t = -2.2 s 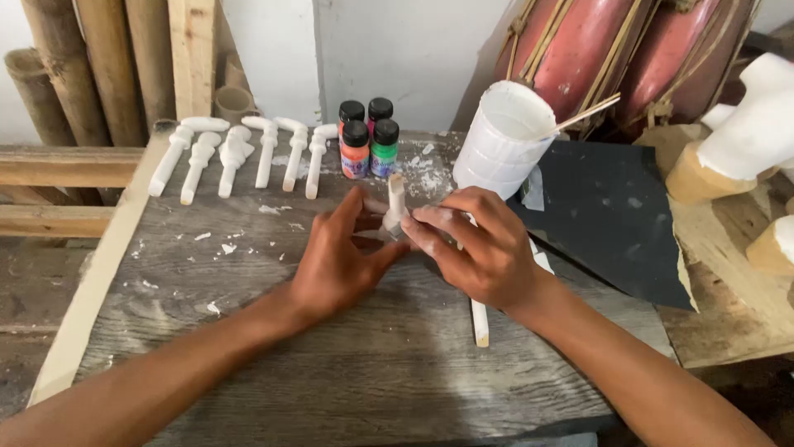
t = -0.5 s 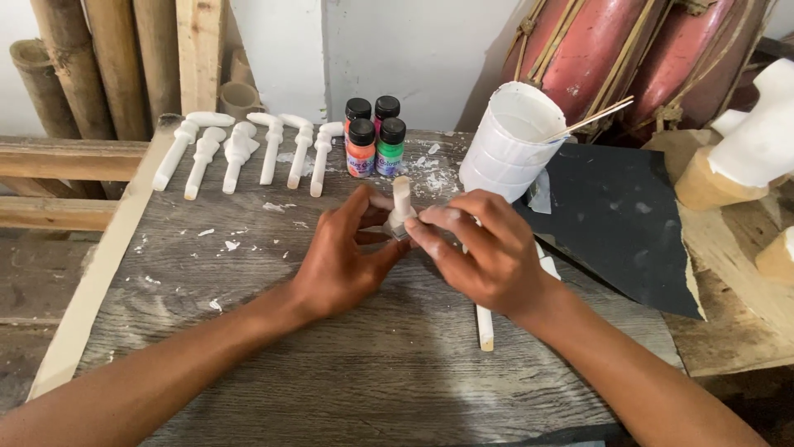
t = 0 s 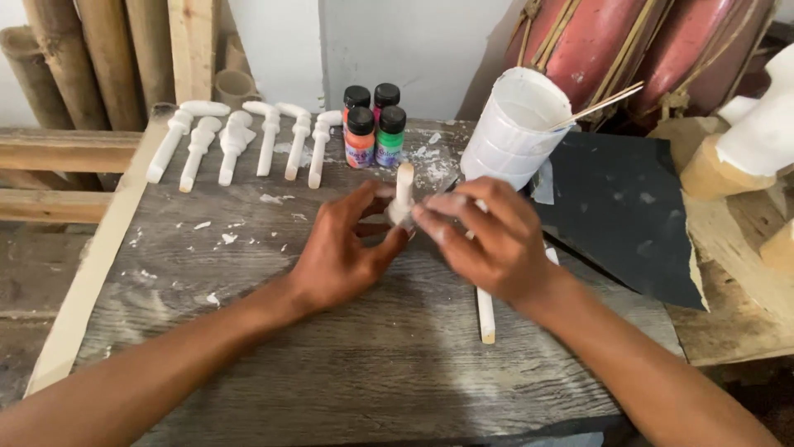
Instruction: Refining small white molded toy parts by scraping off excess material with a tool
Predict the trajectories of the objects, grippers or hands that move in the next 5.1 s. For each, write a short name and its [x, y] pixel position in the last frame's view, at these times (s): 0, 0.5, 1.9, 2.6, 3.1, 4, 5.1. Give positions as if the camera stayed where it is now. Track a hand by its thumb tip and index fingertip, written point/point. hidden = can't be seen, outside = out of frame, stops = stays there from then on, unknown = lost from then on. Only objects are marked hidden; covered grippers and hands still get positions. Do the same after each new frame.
small folded sandpaper piece: [437, 199] [428, 209] [431, 195] [435, 210] [437, 198] [428, 204] [426, 213]
right hand: [423, 208]/[425, 220] [436, 204]/[434, 213] [436, 198]/[432, 208] [421, 214]/[423, 231] [428, 211]/[430, 222] [433, 205]/[434, 210] [428, 218]/[423, 221]

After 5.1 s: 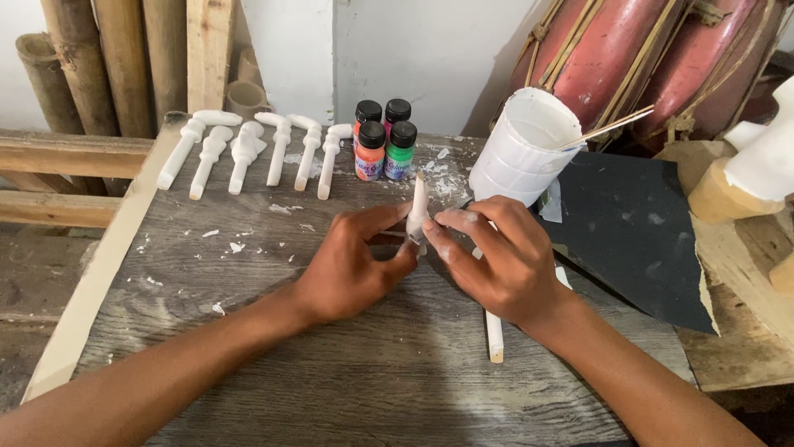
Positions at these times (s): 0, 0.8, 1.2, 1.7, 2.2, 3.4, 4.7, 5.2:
small folded sandpaper piece: [437, 226] [444, 217] [443, 217] [444, 221] [445, 219] [454, 212] [456, 202] [451, 206]
left hand: [417, 247]/[425, 221] [424, 248]/[411, 220] [425, 251]/[408, 223] [427, 254]/[408, 225] [430, 256]/[408, 229] [442, 263]/[430, 224] [431, 248]/[423, 219] [432, 241]/[415, 212]
right hand: [438, 231]/[433, 234] [426, 234]/[428, 245] [428, 232]/[430, 244] [427, 233]/[426, 246] [433, 233]/[429, 242] [436, 237]/[440, 240] [451, 204]/[463, 225] [442, 224]/[447, 232]

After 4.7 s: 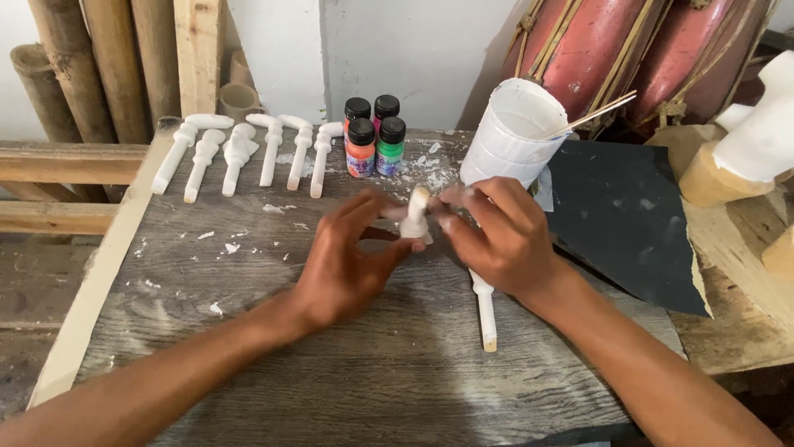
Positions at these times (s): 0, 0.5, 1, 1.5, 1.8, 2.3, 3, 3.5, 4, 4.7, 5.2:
small folded sandpaper piece: [443, 199] [437, 203] [438, 202] [432, 208] [432, 212] [434, 219] [431, 212] [439, 202] [432, 210] [440, 205] [440, 203]
left hand: [419, 244]/[411, 216] [420, 237]/[403, 210] [412, 236]/[398, 210] [414, 235]/[399, 215] [421, 241]/[399, 219] [417, 241]/[400, 217] [418, 232]/[417, 204] [407, 233]/[422, 205] [407, 232]/[422, 193] [403, 233]/[423, 200] [400, 233]/[422, 197]
right hand: [438, 201]/[450, 221] [429, 220]/[434, 228] [424, 218]/[430, 231] [427, 219]/[434, 225] [430, 222]/[431, 227] [419, 233]/[422, 240] [434, 219]/[433, 221] [430, 221]/[432, 224] [436, 214]/[436, 218] [424, 223]/[424, 229] [421, 229]/[425, 231]

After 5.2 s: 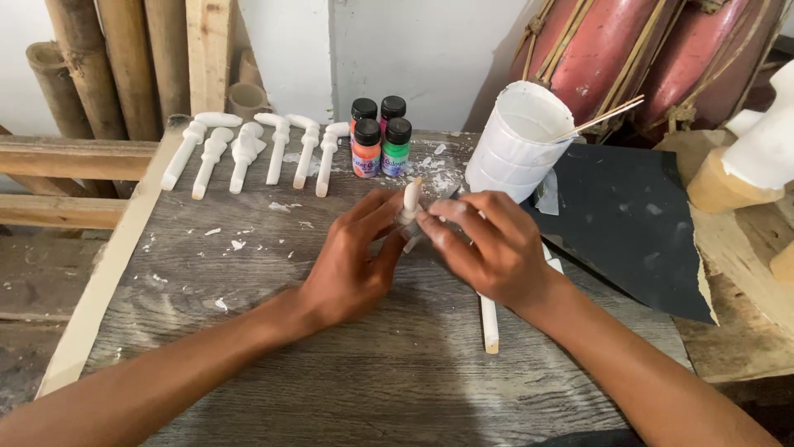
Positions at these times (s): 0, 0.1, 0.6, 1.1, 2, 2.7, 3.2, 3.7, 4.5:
left hand: [403, 229]/[425, 193] [406, 229]/[424, 197] [407, 231]/[426, 201] [415, 231]/[422, 198] [410, 225]/[407, 206] [412, 229]/[400, 209] stops
right hand: [424, 225]/[427, 227] [436, 209]/[436, 210] [419, 230]/[418, 233] [428, 215]/[437, 220] [422, 227]/[428, 227] [433, 213]/[433, 222] [439, 212]/[434, 215] [440, 225]/[434, 223] [427, 225]/[425, 227]

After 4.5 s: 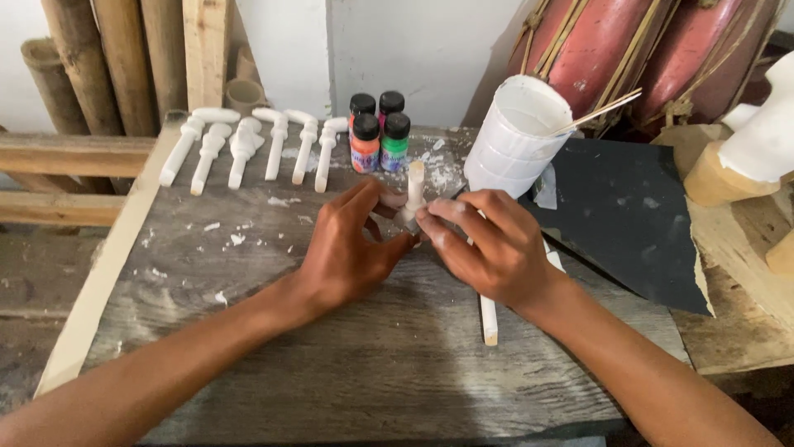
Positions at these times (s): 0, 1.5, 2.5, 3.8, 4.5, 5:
small folded sandpaper piece: [442, 202] [423, 209] [443, 191] [452, 187] [448, 178] [449, 190]
left hand: [414, 229]/[399, 207] [408, 224]/[407, 191] [412, 224]/[408, 206] [419, 226]/[427, 205] [424, 227]/[430, 197] [410, 221]/[418, 186]
right hand: [425, 220]/[423, 221] [430, 205]/[424, 216] [431, 212]/[432, 214] [437, 211]/[436, 215] [448, 199]/[442, 201] [435, 211]/[434, 215]

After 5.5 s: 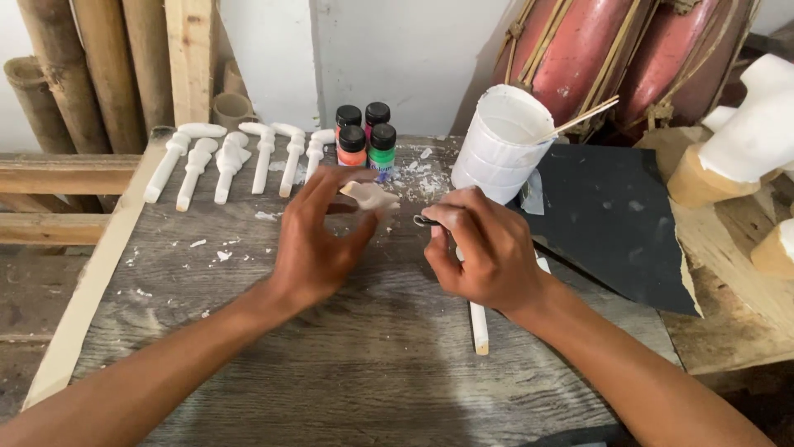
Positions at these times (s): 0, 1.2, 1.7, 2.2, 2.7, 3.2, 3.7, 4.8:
white carved toy part with stem: [370, 196] [400, 208] [406, 225] [408, 220] [407, 221] [401, 225] [398, 224] [394, 223]
small folded sandpaper piece: [427, 221] [463, 231] [463, 236] [471, 245] [430, 208] [420, 217] [421, 215] [416, 224]
left hand: [380, 213]/[376, 174] [399, 224]/[394, 190] [399, 227]/[418, 241] [401, 235]/[415, 193] [402, 225]/[405, 198] [398, 222]/[405, 210] [395, 220]/[398, 210] [395, 218]/[397, 210]
right hand: [439, 220]/[428, 216] [426, 208]/[430, 185] [419, 212]/[419, 196] [433, 220]/[443, 186] [441, 204]/[423, 203] [423, 211]/[416, 220] [393, 237]/[401, 243] [402, 232]/[402, 240]

